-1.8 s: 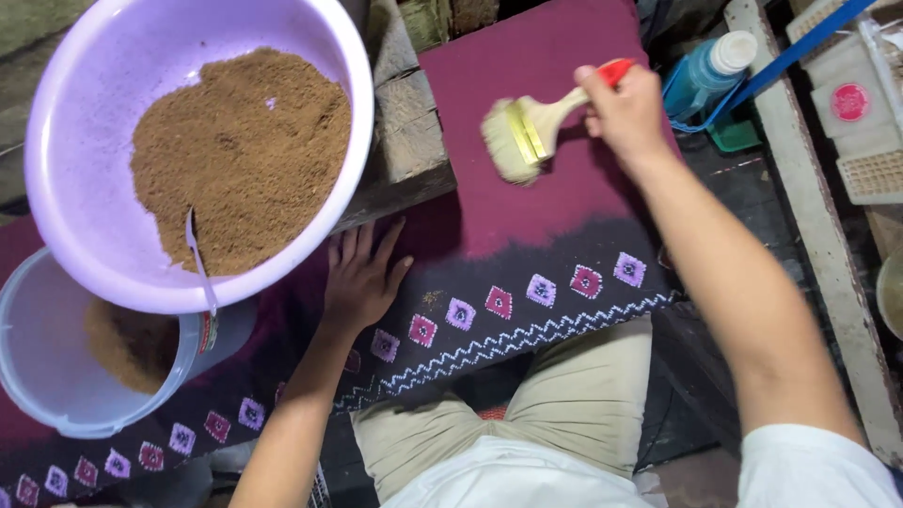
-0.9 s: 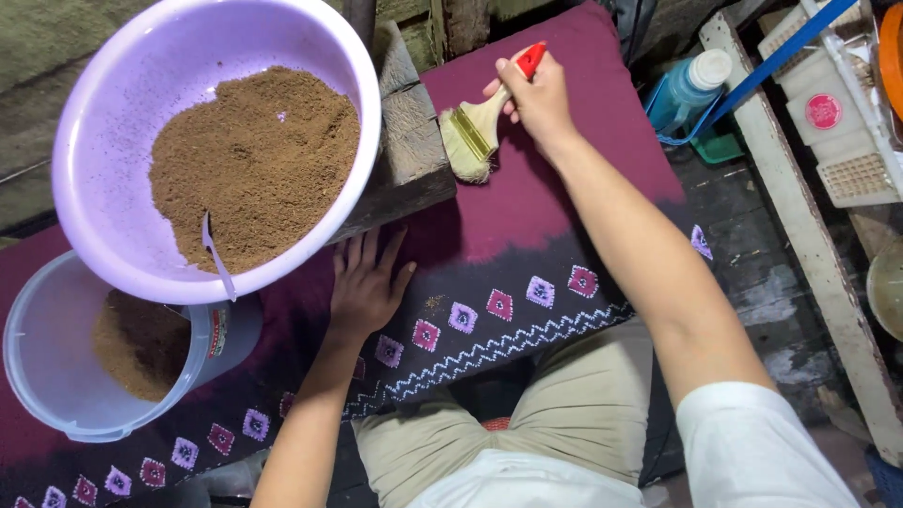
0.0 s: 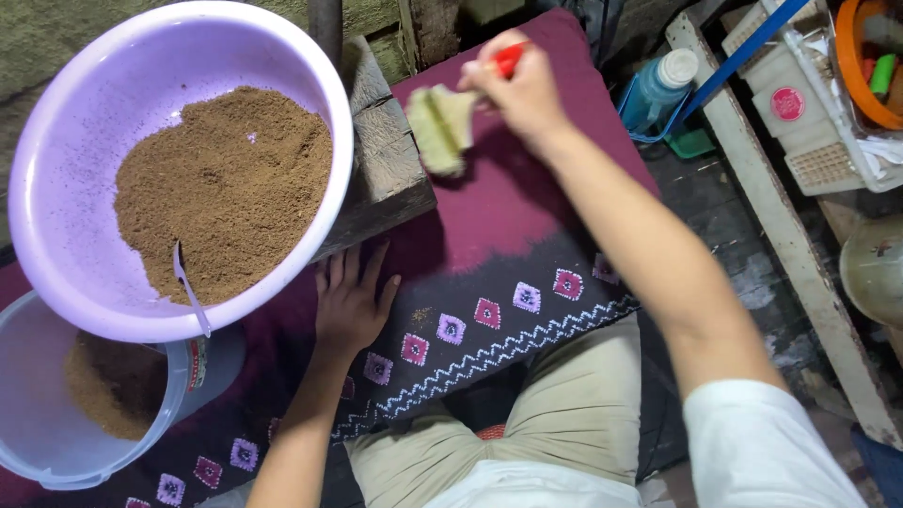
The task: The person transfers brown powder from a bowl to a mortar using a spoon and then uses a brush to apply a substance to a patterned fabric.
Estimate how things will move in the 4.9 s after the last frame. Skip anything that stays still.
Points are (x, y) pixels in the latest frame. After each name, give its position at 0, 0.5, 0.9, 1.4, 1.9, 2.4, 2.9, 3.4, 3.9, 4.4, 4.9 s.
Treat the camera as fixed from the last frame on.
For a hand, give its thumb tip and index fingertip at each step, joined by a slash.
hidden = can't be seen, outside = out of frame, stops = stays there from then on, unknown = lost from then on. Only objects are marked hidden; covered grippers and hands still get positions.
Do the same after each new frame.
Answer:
paintbrush with red-tipped handle: (454, 116) (628, 86) (478, 174) (653, 155) (522, 275) (634, 233) (610, 263) (670, 219) (560, 293) (378, 336) (722, 205)
left hand: (397, 279)/(384, 241) (396, 280)/(384, 243) (392, 281)/(380, 244) (395, 282)/(385, 246) (382, 321)/(364, 286) (400, 363)/(368, 314) (404, 363)/(369, 308) (405, 366)/(371, 311) (372, 371)/(342, 328) (220, 442)/(196, 427) (202, 458)/(183, 432)
right hand: (465, 67)/(481, 64) (656, 34)/(662, 37) (497, 128)/(505, 134) (690, 116)/(681, 121) (553, 222)/(542, 233) (714, 186)/(695, 204) (684, 199)/(670, 234) (747, 150)/(731, 179) (596, 237)/(610, 271) (394, 269)/(415, 294) (804, 165)/(774, 199)

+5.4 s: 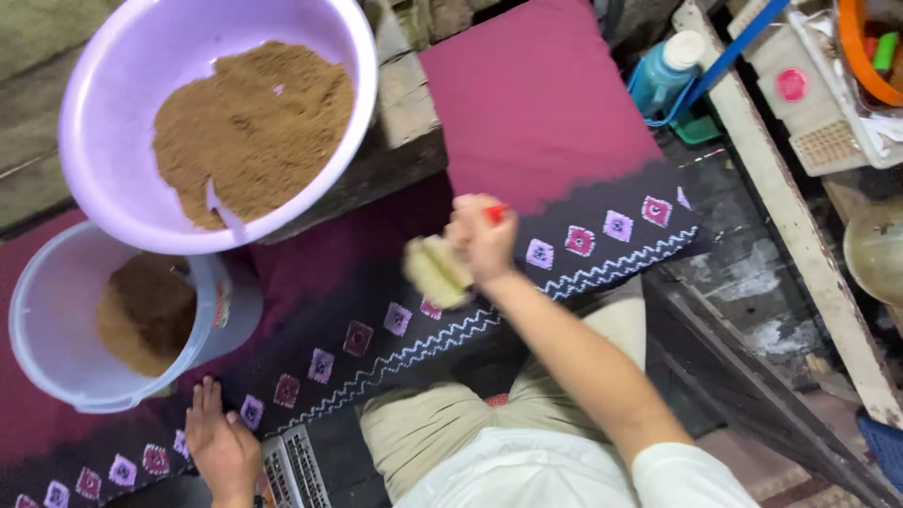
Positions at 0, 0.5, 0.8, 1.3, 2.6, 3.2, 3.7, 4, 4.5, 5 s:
paintbrush with red-tipped handle: (449, 261) (651, 174) (436, 221) (783, 129) (199, 434) (152, 465) (180, 442) (235, 476) (355, 402) (344, 364)
left hand: (228, 414)/(215, 384) (234, 409)/(218, 381) (240, 410)/(220, 379) (242, 415)/(211, 377) (173, 449)/(158, 425) (177, 447)/(162, 418) (172, 449)/(159, 417) (170, 451)/(159, 418) (176, 448)/(163, 414) (282, 400)/(269, 376)
right hand: (459, 199)/(471, 223) (698, 141)/(715, 160) (442, 152)/(454, 186) (876, 61)/(853, 97) (182, 498)/(236, 469) outside/(200, 507) outside/(222, 489) outside (368, 490)/(395, 465) (355, 301)/(376, 336)

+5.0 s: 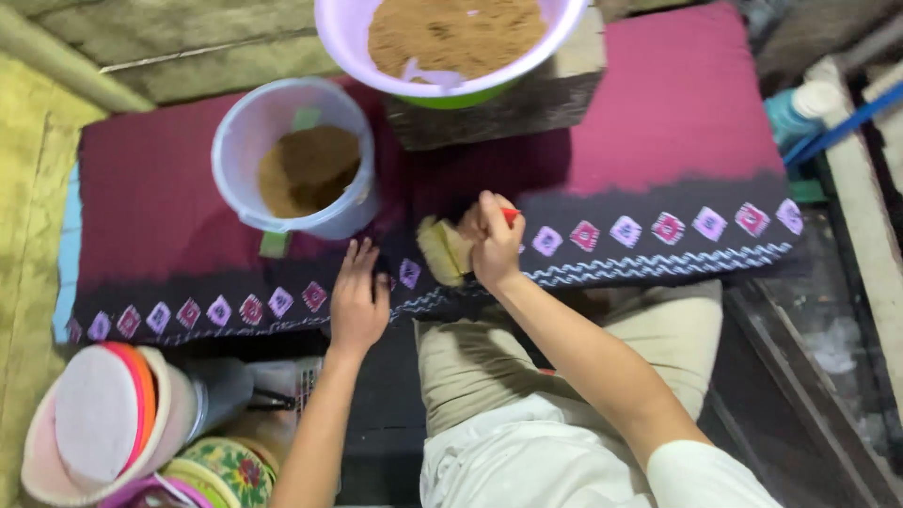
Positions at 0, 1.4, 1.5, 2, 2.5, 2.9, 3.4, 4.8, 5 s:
paintbrush with red-tipped handle: (456, 246) (710, 212) (804, 216) (669, 205) (431, 223) (664, 210) (460, 191) (755, 149) (891, 134)
left hand: (382, 274)/(378, 249) (485, 266)/(468, 231) (485, 265)/(468, 230) (474, 297)/(473, 270) (362, 249)/(322, 240) (360, 248)/(315, 237) (367, 248)/(319, 233) (544, 229)/(536, 191) (544, 229)/(536, 191)
right hand: (483, 193)/(490, 229) (838, 180)/(781, 193) outside/(893, 216) (730, 173)/(731, 205) (454, 180)/(461, 185) (757, 175)/(731, 212) (517, 156)/(508, 163) (842, 92)/(819, 131) outside

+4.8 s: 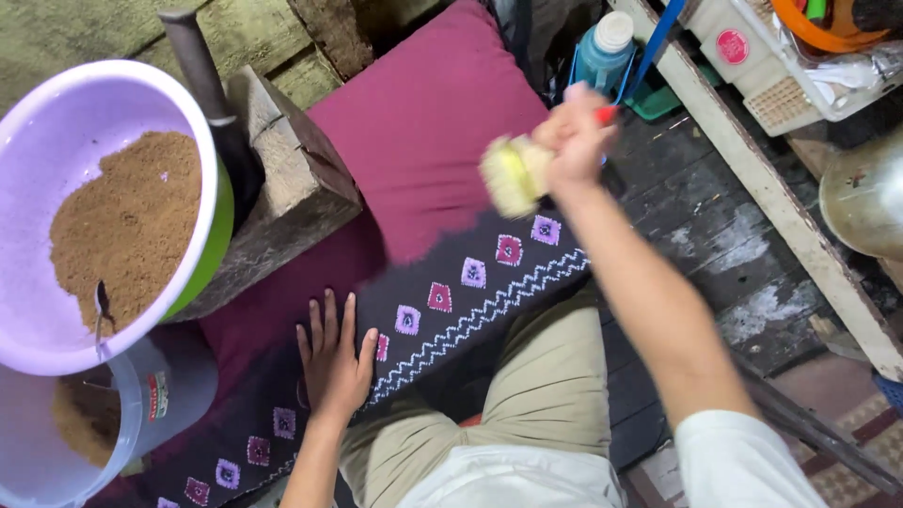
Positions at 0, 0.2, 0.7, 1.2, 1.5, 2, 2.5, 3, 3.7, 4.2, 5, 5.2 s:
paintbrush with red-tipped handle: (531, 168) (633, 117) (555, 127) (555, 236) (379, 338) (380, 361) (539, 264) (229, 421) (689, 193) (297, 346) (570, 231) (391, 311)
left hand: (373, 333)/(350, 296) (374, 333)/(351, 295) (376, 333)/(352, 296) (369, 346)/(350, 316) (319, 395)/(306, 379) (256, 413)/(236, 397) (251, 421)/(235, 403) (187, 457)/(200, 430) (219, 431)/(209, 423) (250, 354)/(248, 326) (285, 372)/(283, 352) (247, 399)/(247, 384)
right hand: (575, 87)/(577, 129) (713, 39)/(696, 87) (615, 48)/(605, 93) (623, 192)/(629, 212) (411, 272)/(421, 312) (413, 293)/(426, 322) (607, 238)/(609, 259) (248, 368)/(263, 396) (727, 166)/(741, 192) (300, 276)/(326, 302) (645, 186)/(638, 217) (426, 281)/(441, 301)

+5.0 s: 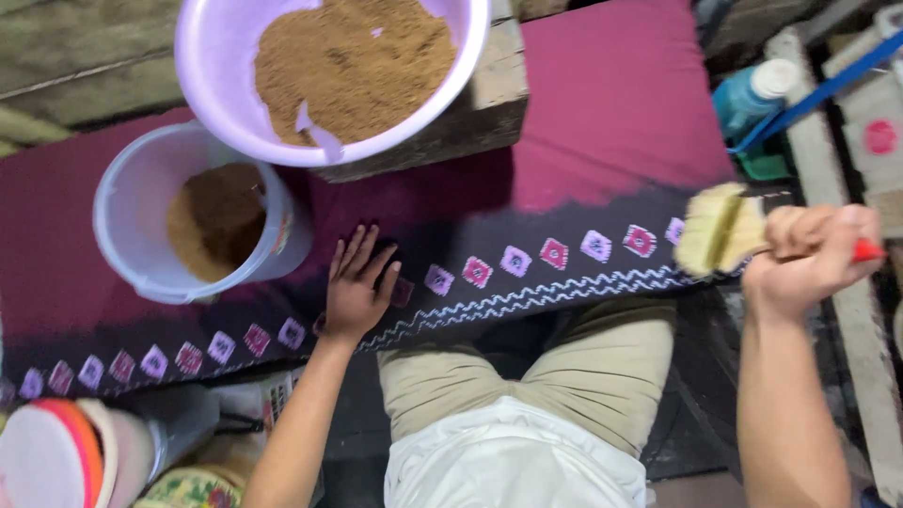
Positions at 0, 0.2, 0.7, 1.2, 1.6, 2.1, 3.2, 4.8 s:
paintbrush with red-tipped handle: (736, 233) (528, 243) (314, 262) (267, 263) (310, 262) (767, 222) (750, 180) (773, 224)
left hand: (395, 264)/(395, 246) (352, 275)/(353, 262) (311, 292)/(310, 279) (312, 272)/(307, 256) (356, 267)/(348, 238) (369, 281)/(364, 246) (432, 229)/(421, 193) (352, 260)/(346, 247)
right hand: (853, 212)/(821, 241) (625, 218)/(622, 244) (468, 239)/(468, 230) (411, 243)/(419, 231) (392, 249)/(379, 234) (802, 231)/(802, 205) (754, 194)/(747, 183) (826, 231)/(823, 214)

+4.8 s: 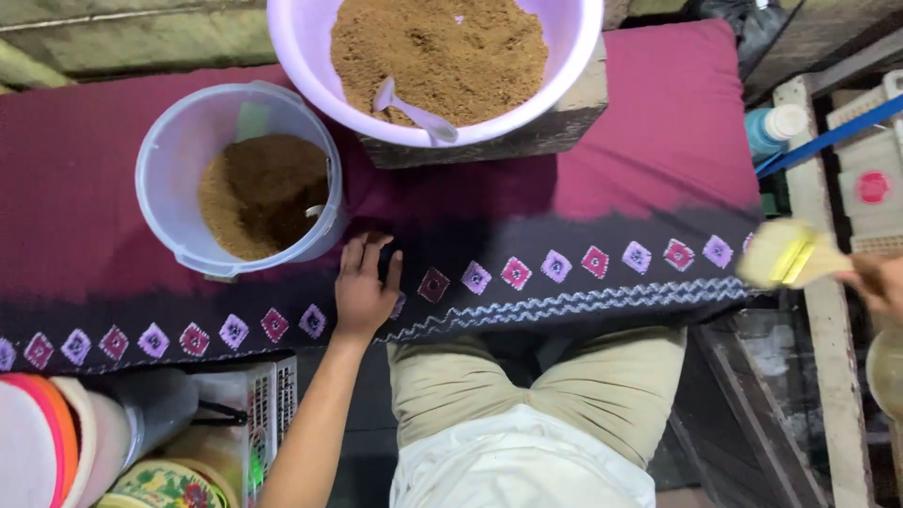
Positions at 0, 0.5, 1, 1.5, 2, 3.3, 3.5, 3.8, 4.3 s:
paintbrush with red-tipped handle: (807, 257) (476, 225) (562, 177) (840, 230) (621, 295) (709, 196) (686, 249) stops
purple plastic bowl of brown powder: (435, 37) (435, 37) (435, 37) (435, 37) (435, 37) (435, 37) (435, 37) (435, 37) (452, 4)
left hand: (396, 251)/(389, 237) (389, 207)/(388, 197) (428, 224)/(396, 185) (446, 258)/(434, 221) (523, 308)/(520, 250) (379, 272)/(367, 305) (364, 262)/(359, 284) (378, 264)/(371, 264) (382, 302)/(378, 297)
right hand: (838, 268)/(835, 251) (522, 222)/(537, 222) (598, 197)/(604, 188) (805, 247)/(818, 267) (580, 292)/(582, 268) (674, 203)/(685, 173) (659, 190)/(682, 134) (597, 72)/(619, 23) (543, 91)/(555, 29)

